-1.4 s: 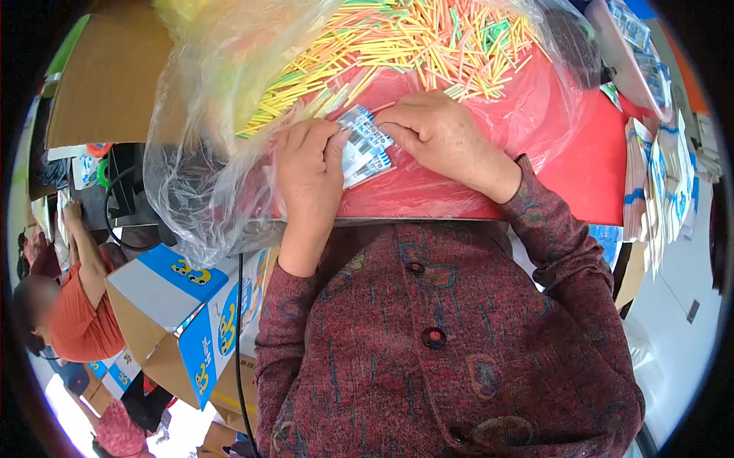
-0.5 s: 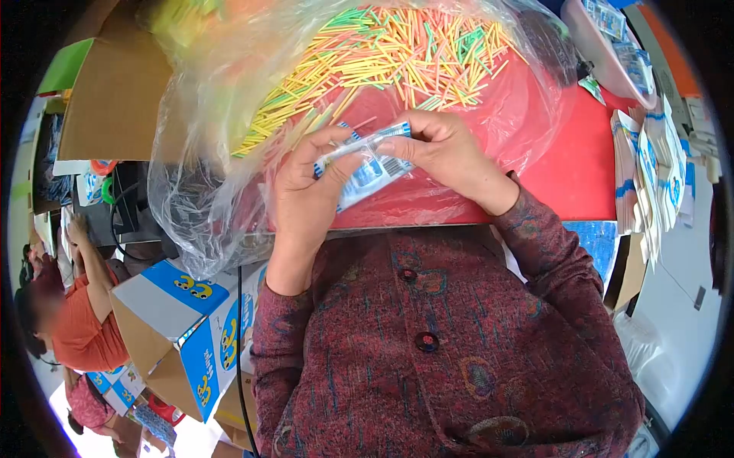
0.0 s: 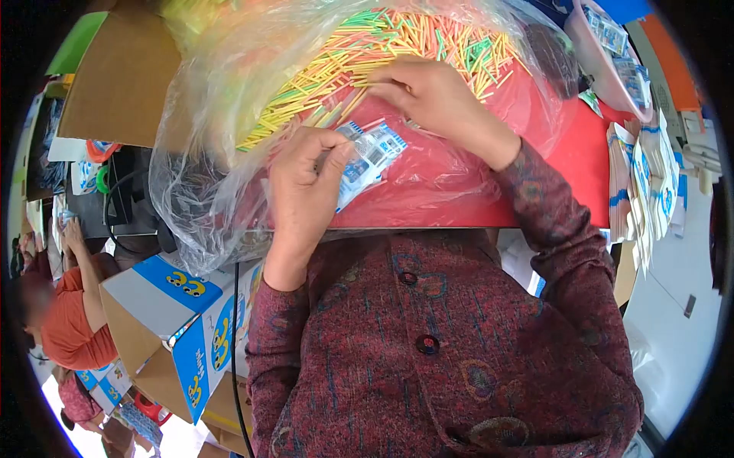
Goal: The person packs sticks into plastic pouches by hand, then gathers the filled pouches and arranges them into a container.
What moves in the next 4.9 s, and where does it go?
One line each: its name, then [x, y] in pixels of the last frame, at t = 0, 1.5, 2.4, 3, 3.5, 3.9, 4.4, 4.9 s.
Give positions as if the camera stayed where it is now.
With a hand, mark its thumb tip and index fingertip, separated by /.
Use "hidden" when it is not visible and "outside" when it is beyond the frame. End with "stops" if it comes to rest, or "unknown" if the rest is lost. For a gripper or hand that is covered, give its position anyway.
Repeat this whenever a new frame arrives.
blue and white plastic pouch: [359, 161] [369, 170] [366, 166] [364, 164] [425, 85] [418, 52] [378, 65] [377, 69]
small bunch of colored sticks: hidden hidden hidden [410, 34] [425, 45] [440, 57] [433, 52] [482, 51]
right hand: [377, 93]/[376, 91] [375, 61]/[370, 50] [386, 62]/[386, 52] [400, 41]/[394, 40] [423, 70]/[416, 85] [411, 66]/[407, 83] [403, 45]/[393, 40] [433, 45]/[419, 43]

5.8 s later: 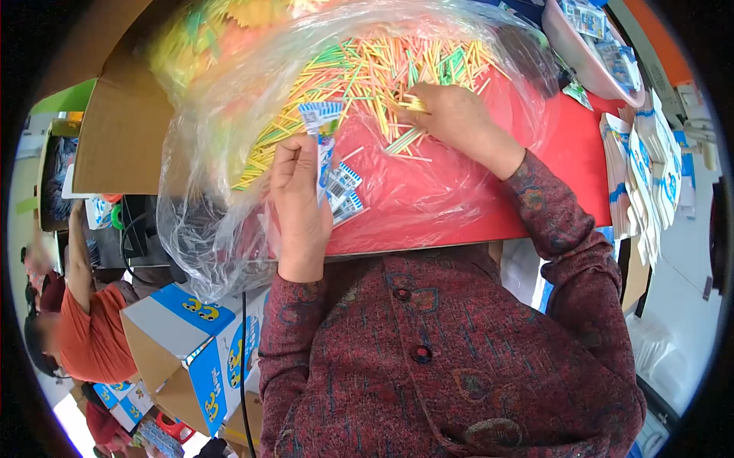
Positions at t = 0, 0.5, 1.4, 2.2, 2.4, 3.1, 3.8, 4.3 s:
blue and white plastic pouch: [322, 149] [305, 209] [212, 305] [210, 286] [206, 272] [270, 228] [207, 253] [268, 201]
small bunch of colored sticks: [412, 104] [414, 98] [445, 78] [441, 78] [440, 81] stops
left hand: [304, 141]/[311, 144] [286, 214]/[285, 214] [202, 311]/[204, 312] [198, 290]/[197, 297] [200, 278]/[200, 282] [259, 230]/[257, 231] [197, 261]/[200, 261] [256, 209]/[255, 211]
right hand: [406, 111]/[416, 97] [407, 106]/[410, 92] [431, 84]/[428, 78] [428, 86]/[425, 76] [427, 87]/[423, 77] [425, 88]/[422, 84] stops

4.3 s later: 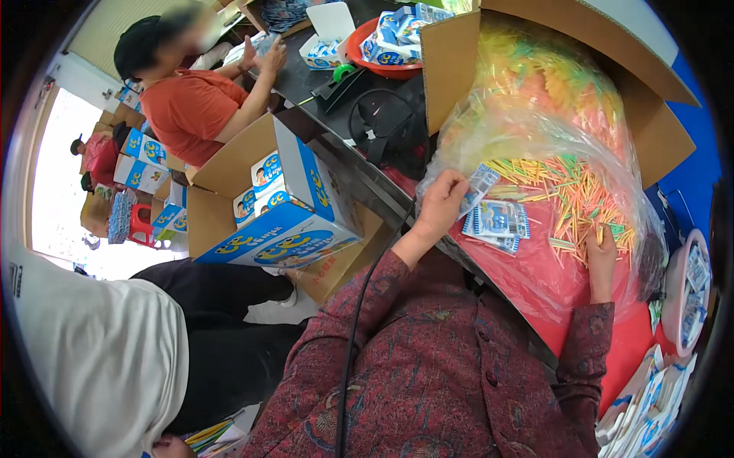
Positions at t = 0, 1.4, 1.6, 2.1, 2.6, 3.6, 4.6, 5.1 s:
blue and white plastic pouch: [476, 190] [479, 196] [479, 195] [481, 197] [481, 198] [486, 203] stops
small bunch of colored sticks: [600, 234] [602, 232] [602, 232] [603, 234] [630, 238] [625, 231] [622, 237] [627, 245]
left hand: [464, 185]/[463, 185] [469, 188]/[468, 189] [469, 188]/[468, 188] [470, 188]/[468, 188] [471, 189]/[470, 189] [473, 189]/[472, 187] [478, 193]/[475, 190] [479, 195]/[477, 193]
right hand: [591, 230]/[593, 225] [595, 229]/[596, 220] [594, 227]/[592, 221] [596, 224]/[587, 227] [621, 227]/[609, 235] [613, 221]/[620, 217] [612, 225]/[604, 222] [619, 227]/[616, 218]

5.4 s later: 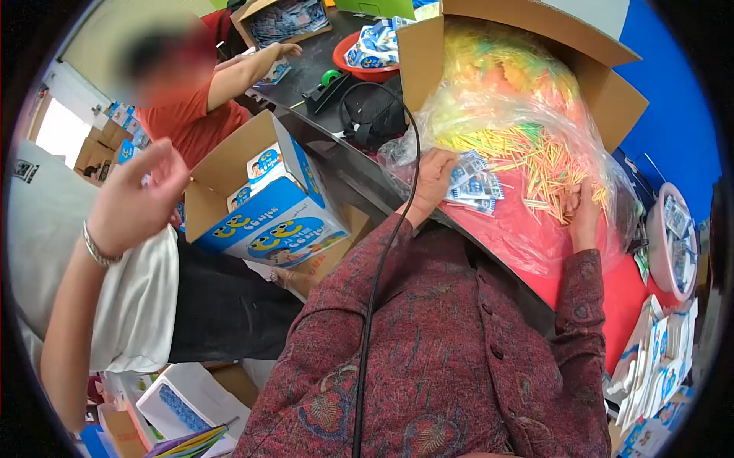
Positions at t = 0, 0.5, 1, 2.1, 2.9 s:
small bunch of colored sticks: [599, 194] [592, 192] [637, 159] [576, 137] hidden
right hand: [587, 179]/[574, 187] [580, 177]/[571, 180] [619, 130]/[591, 127] [557, 121]/[539, 130] [581, 118]/[570, 105]

